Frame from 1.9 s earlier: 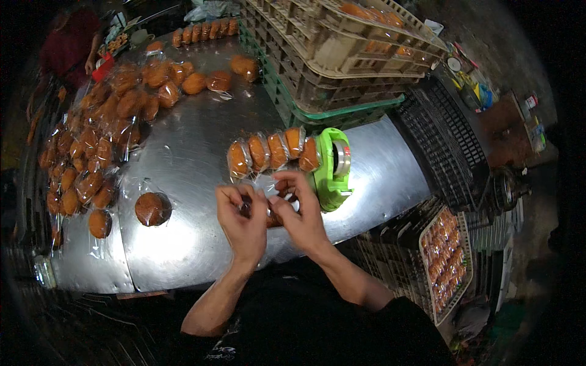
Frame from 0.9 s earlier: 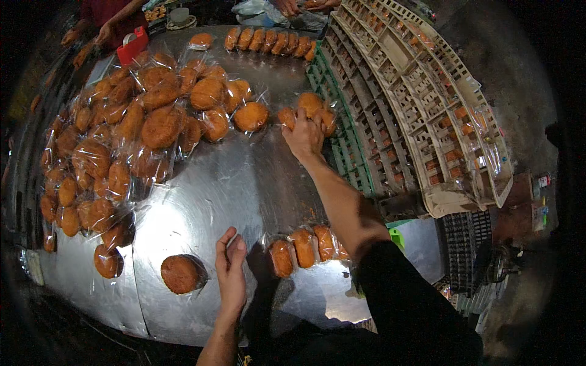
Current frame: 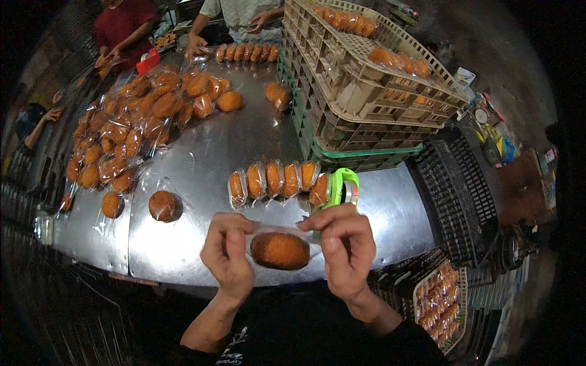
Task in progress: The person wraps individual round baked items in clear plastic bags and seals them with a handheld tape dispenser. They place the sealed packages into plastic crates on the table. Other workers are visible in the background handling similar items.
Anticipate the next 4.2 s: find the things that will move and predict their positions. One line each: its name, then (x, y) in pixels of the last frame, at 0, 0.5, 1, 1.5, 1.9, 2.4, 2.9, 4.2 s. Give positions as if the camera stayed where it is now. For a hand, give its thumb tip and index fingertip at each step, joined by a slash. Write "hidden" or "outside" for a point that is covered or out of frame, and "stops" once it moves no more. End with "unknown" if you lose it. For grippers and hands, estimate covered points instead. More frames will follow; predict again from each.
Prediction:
round bun in clear bag: (279, 251) (316, 245) (275, 258) (263, 223) (284, 238) (259, 239) (223, 191) (223, 193)
round bun in clear bag: (165, 206) (165, 206) (165, 206) (165, 206) (165, 206) (165, 206) (165, 206) (316, 285)
left hand: (237, 223)/(249, 226) (304, 224)/(294, 210) (273, 225)/(263, 199) (252, 205)/(238, 211) (278, 219)/(263, 216) (265, 220)/(245, 219) (236, 193)/(217, 185) (261, 210)/(281, 204)
right hand: (321, 231)/(323, 220) (328, 218)/(323, 208) (280, 241)/(280, 221) (294, 207)/(308, 197) (351, 221)/(348, 230) (273, 226)/(281, 213) (272, 179)/(275, 177) (334, 257)/(295, 238)

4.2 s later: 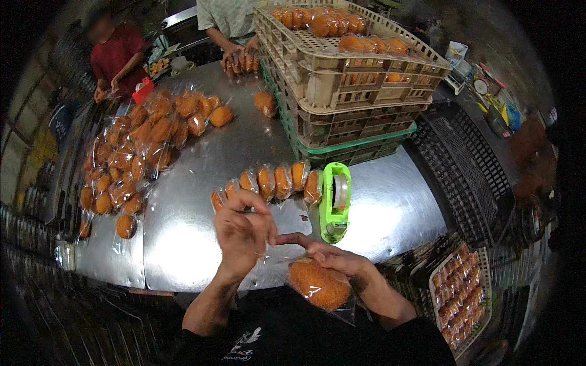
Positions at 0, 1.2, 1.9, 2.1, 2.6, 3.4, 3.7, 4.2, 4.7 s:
round bun in clear bag: (319, 283) (276, 235) (268, 242) (262, 221) (279, 246) (198, 216) (212, 214) stops
round bun in clear bag: (161, 130) (161, 130) (161, 130) (161, 130) (161, 130) (161, 130) (161, 130) (178, 170) (256, 233)
left hand: (228, 212)/(251, 205) (265, 219)/(267, 212) (265, 229)/(256, 210) (256, 207)/(247, 217) (276, 226)/(263, 224) (203, 224)/(197, 207) (224, 218)/(211, 215) (187, 176)/(163, 165) (217, 207)/(230, 199)
right hand: (315, 251)/(282, 237) (280, 197)/(281, 187) (274, 223)/(276, 215) (271, 202)/(271, 202) (345, 209)/(345, 221) (225, 220)/(220, 212) (207, 163)/(208, 161) (173, 156)/(173, 152) (258, 224)/(269, 205)

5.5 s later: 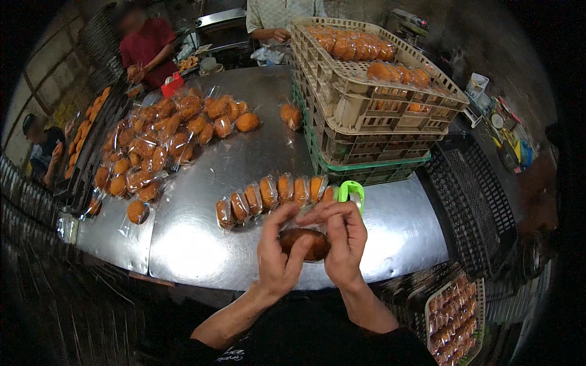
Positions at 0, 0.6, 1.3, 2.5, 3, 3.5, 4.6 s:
green tape dispenser: (351, 197) (351, 197) (351, 197) (344, 218) (349, 209) (345, 218) (345, 218)
round bun in clear bag: (303, 244) (269, 251) (295, 250) hidden (323, 272) (326, 299) (331, 273)
left hand: (295, 225)/(290, 207) (254, 223)/(246, 192) (286, 229)/(274, 227) (340, 311)/(339, 304) (315, 252)/(309, 249) (323, 278)/(316, 276) (331, 252)/(324, 248)
right hand: (333, 216)/(325, 208) (267, 233)/(265, 216) (352, 229)/(357, 235) (341, 227)/(342, 214) (324, 245)/(326, 241) (377, 254)/(378, 241) (353, 240)/(347, 252)

